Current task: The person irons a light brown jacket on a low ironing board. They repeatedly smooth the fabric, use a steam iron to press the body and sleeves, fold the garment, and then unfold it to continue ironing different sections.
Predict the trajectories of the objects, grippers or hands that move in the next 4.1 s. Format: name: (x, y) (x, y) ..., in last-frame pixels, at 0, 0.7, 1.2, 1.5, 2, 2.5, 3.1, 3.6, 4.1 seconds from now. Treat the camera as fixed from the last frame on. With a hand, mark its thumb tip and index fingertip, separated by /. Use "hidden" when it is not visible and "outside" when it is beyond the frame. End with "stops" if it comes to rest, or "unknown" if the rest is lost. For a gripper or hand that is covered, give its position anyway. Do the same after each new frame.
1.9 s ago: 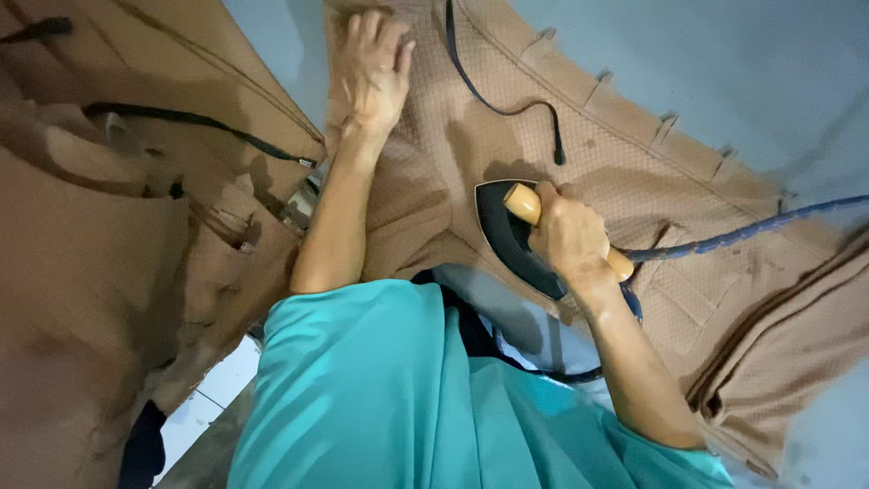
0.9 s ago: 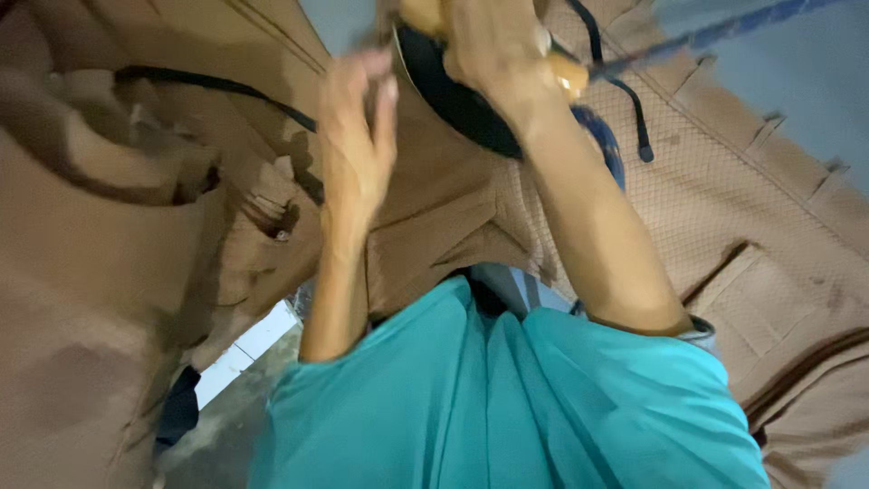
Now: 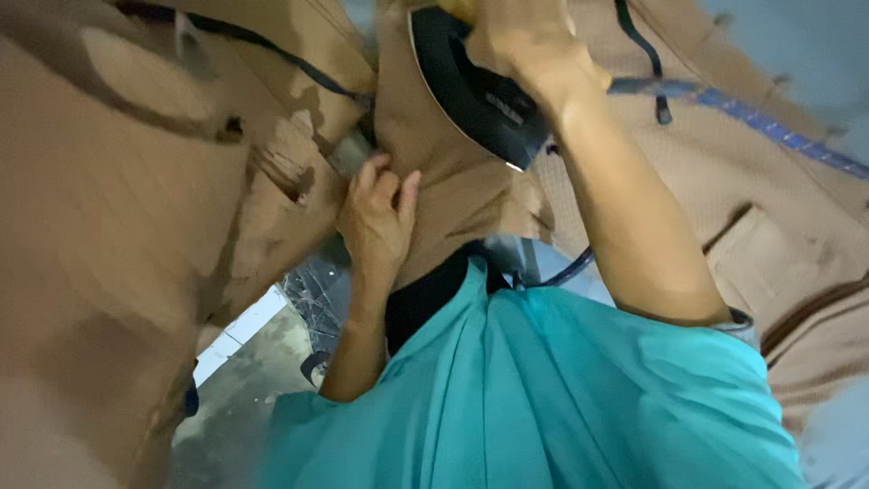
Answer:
black steam iron with wooden handle: (533, 156) (565, 189) (589, 185) (592, 232) (682, 214) (714, 152) (590, 199) (570, 204) (559, 193)
light brown hooded jacket: (638, 170) (528, 105) (501, 113) (514, 126) (496, 169) (518, 149) (486, 89) (499, 56) (497, 41)
left hand: (417, 175)/(398, 186) (278, 76)/(268, 81) (210, 60)/(199, 62) (266, 128)/(246, 112) (208, 184)/(193, 175) (248, 152)/(229, 136) (224, 187)/(242, 185) (214, 134)/(242, 117) (188, 137)/(211, 132)

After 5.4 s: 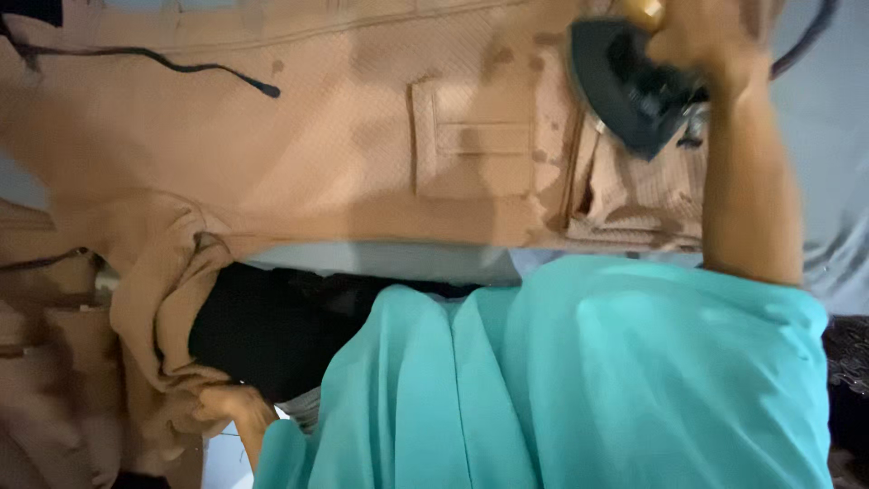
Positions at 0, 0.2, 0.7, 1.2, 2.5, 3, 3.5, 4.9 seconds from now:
black steam iron with wooden handle: (635, 82) (584, 154) (555, 145) (506, 148) hidden (791, 156) stops
light brown hooded jacket: (346, 143) (340, 125) (351, 124) (392, 145) (405, 127) (409, 95) (429, 94) (411, 117)
left hand: (174, 391)/(180, 400) (166, 376)/(169, 388) (177, 367)/(181, 369) (220, 397)/(220, 394) (410, 177)/(388, 126) (331, 188)/(270, 141) (295, 187)/(280, 142) outside
right hand: (665, 50)/(671, 19) (596, 130)/(595, 106) (556, 116)/(543, 94) (523, 133)/(509, 113) unknown

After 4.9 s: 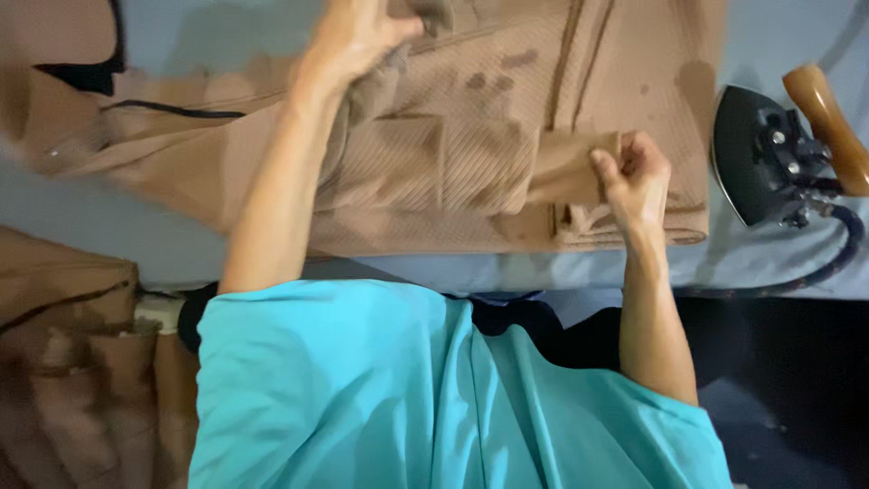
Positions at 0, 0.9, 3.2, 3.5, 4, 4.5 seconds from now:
light brown hooded jacket: (421, 156) (424, 148) (474, 148) (501, 116) (494, 129) (504, 132)
left hand: (422, 43)/outside (356, 186)/(340, 163) (120, 30)/(78, 14) (436, 203)/(446, 174) (355, 189)/(344, 168) (437, 170)/(417, 152)
right hand: (595, 156)/(608, 157) (648, 125)/(683, 83) (545, 138)/(549, 99) (541, 136)/(543, 109) (631, 150)/(647, 131) (537, 181)/(544, 171)

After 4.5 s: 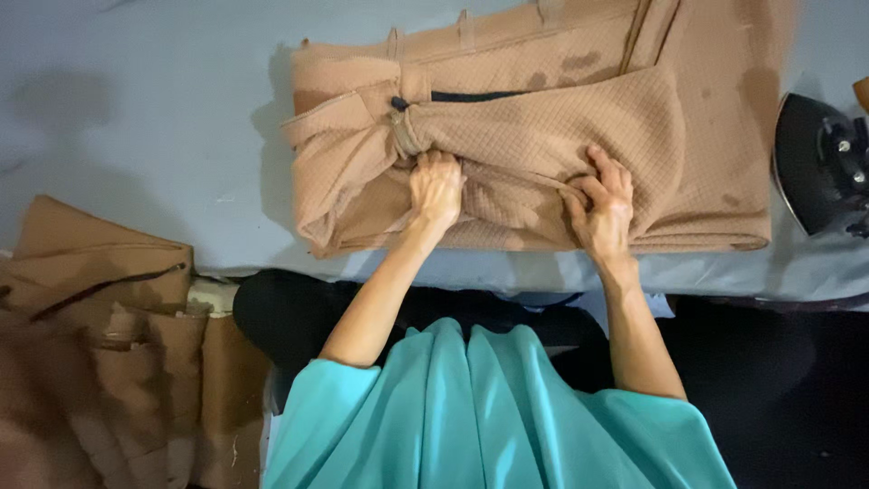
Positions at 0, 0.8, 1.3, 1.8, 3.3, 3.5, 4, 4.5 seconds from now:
light brown hooded jacket: (530, 143) (521, 139) (522, 156) (533, 134) (527, 124) stops
left hand: (461, 178)/(441, 159) (429, 178)/(419, 180) (450, 212)/(432, 214) (518, 178)/(494, 128) (513, 160)/(493, 113) stops
right hand: (563, 192)/(569, 183) (693, 77)/(695, 91) (647, 122)/(664, 104) (589, 131)/(604, 101) (587, 117)/(599, 93) stops

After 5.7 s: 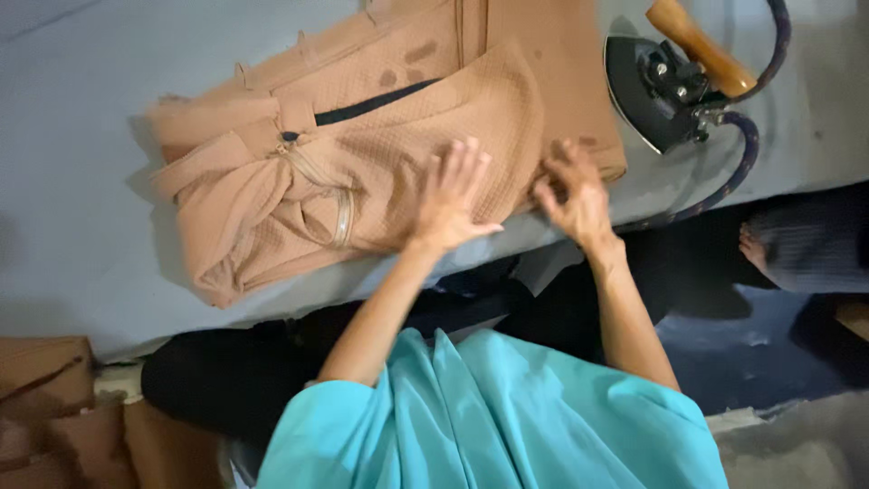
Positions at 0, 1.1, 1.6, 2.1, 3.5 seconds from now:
light brown hooded jacket: (394, 143) (386, 140) (450, 109) (455, 119) (206, 174)
left hand: (493, 223)/(477, 151) (488, 171)/(479, 147) (456, 210)/(444, 181) (314, 250)/(269, 237) outside
right hand: (537, 188)/(547, 157) (642, 87)/(639, 95) (691, 12)/outside (704, 46)/(679, 25) (314, 85)/(280, 96)

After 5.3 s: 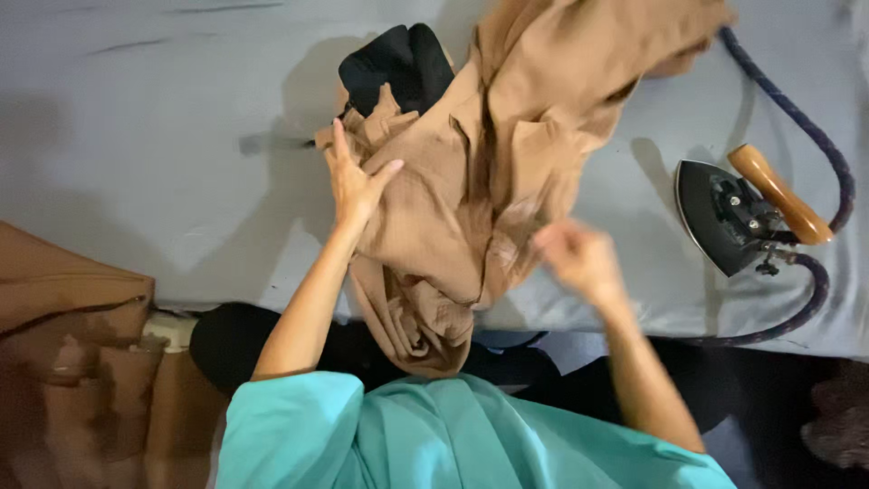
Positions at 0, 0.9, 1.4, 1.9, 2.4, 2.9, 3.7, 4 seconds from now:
light brown hooded jacket: (475, 170) (499, 188) (505, 194) (505, 49) (498, 138) (504, 150) (491, 158) (490, 162)
left hand: (398, 162)/(338, 122) (339, 268)/(336, 262) (383, 147)/(366, 114) (246, 58)/(148, 43) (343, 220)/(327, 219) (378, 229)/(373, 226) (376, 246)/(378, 240) (364, 248)/(362, 253)
right hand: (537, 236)/(536, 237) (645, 250)/(635, 232) (539, 171)/(527, 150) (771, 104)/(781, 78) (520, 209)/(505, 192) (391, 237)/(390, 224) (388, 242)/(388, 231) (377, 253)/(380, 244)

